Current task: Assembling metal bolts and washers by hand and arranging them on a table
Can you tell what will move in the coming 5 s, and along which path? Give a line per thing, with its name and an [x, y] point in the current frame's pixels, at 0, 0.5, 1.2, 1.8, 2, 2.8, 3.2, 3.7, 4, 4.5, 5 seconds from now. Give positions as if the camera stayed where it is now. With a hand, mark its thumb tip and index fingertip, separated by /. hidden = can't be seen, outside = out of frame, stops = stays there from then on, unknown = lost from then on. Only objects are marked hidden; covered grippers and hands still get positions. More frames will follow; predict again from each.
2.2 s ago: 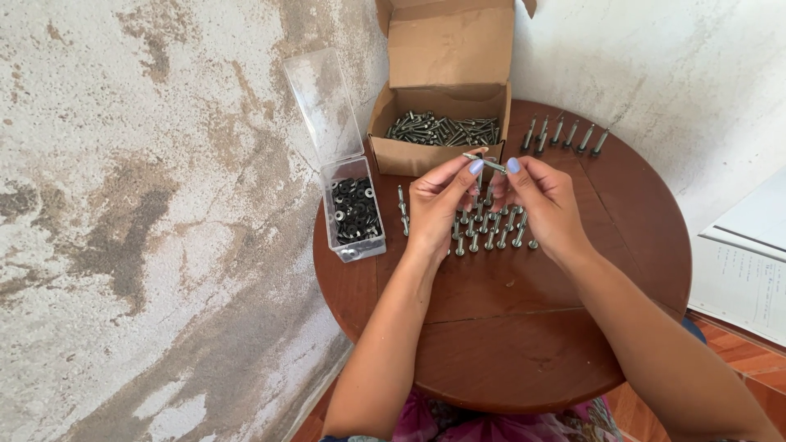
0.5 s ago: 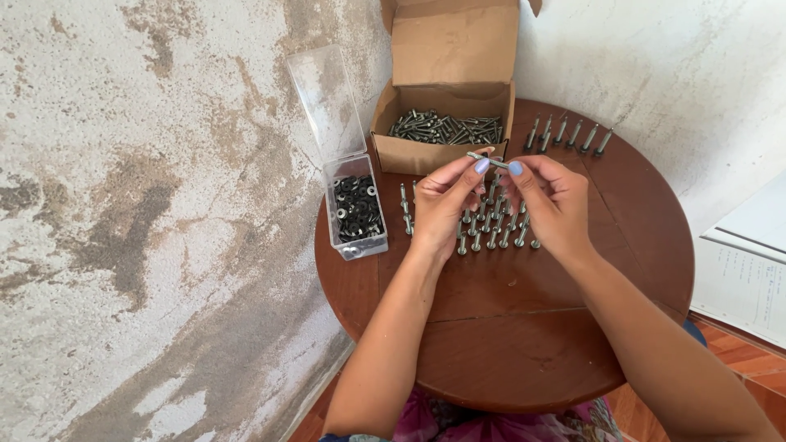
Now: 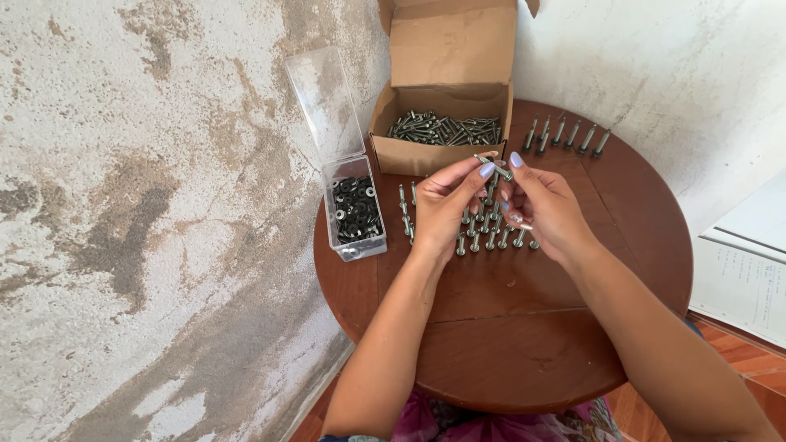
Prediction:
left hand: [490, 168]/[486, 154] [478, 162]/[473, 152] [479, 165]/[475, 153] [491, 172]/[487, 159] [490, 167]/[485, 153] [484, 167]/[482, 155] [492, 170]/[489, 158] [485, 163]/[483, 154] [483, 163]/[482, 155] [488, 169]/[487, 161] [510, 178]/[506, 165]
right hand: [514, 152]/[502, 193] [495, 176]/[504, 158] [502, 172]/[503, 165] [521, 152]/[509, 196] [521, 155]/[501, 189] [505, 168]/[506, 164] [521, 156]/[505, 199] [504, 170]/[495, 175] [501, 173]/[512, 157] [510, 165]/[512, 163] [532, 147]/[534, 201]

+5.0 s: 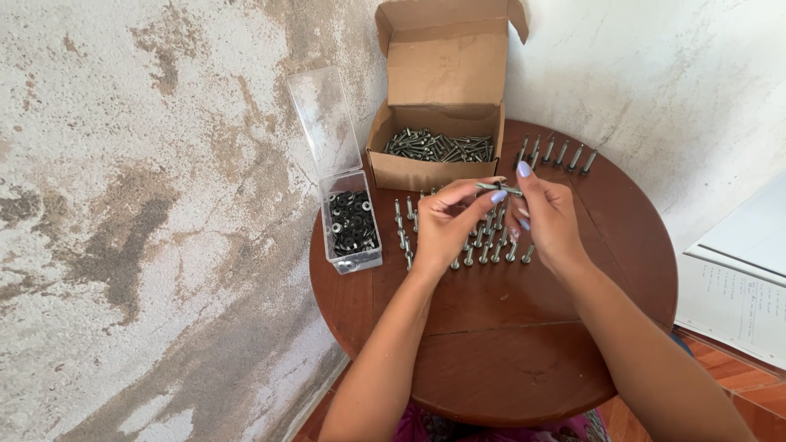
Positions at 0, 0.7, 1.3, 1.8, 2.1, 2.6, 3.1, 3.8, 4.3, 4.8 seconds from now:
metal bolt with black washer: [499, 188] [514, 193] [508, 195] [516, 201] [516, 204] [520, 210] [517, 208] [521, 212] [516, 209] [522, 215]
left hand: [502, 195]/[498, 182] [511, 208]/[509, 189] [503, 206]/[505, 193] [512, 210]/[517, 199] [516, 213]/[520, 205] [519, 218]/[524, 205] [516, 211]/[520, 204] [519, 215]/[526, 206] [516, 208]/[524, 206] [519, 216]/[528, 206]
right hand: [522, 166]/[524, 217] [521, 162]/[525, 198] [525, 179]/[503, 172] [533, 178]/[510, 177] [527, 179]/[505, 181] [524, 190]/[507, 193] [524, 182]/[504, 180] [526, 197]/[517, 193] [533, 176]/[504, 179] [530, 192]/[515, 194]

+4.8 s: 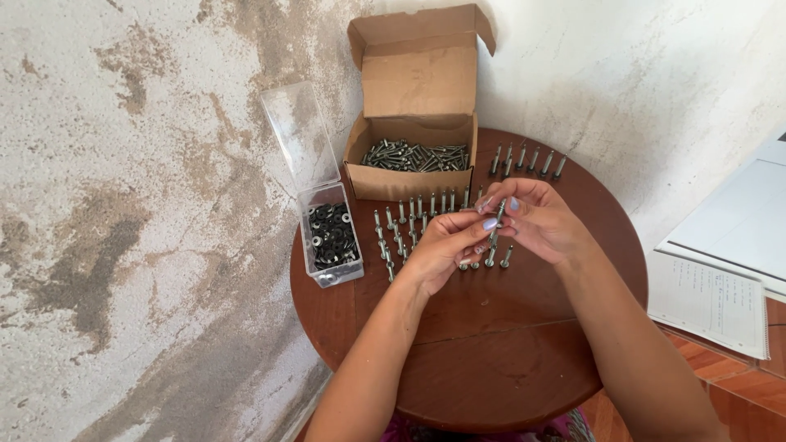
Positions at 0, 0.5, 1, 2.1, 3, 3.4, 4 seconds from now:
metal bolt with black washer: [497, 222] [495, 221] [489, 216] [459, 190] [465, 197] [456, 192] [454, 191]
left hand: [494, 224]/[502, 214] [495, 221]/[504, 213] [487, 213]/[496, 212] [465, 195]/[461, 180] [476, 202]/[470, 191] [465, 195]/[460, 184] [469, 192]/[464, 182]
right hand: [504, 200]/[490, 203] [504, 198]/[492, 195] [505, 193]/[486, 196] [475, 203]/[478, 180] [489, 184]/[485, 221] [481, 187]/[466, 198] [470, 199]/[471, 189]

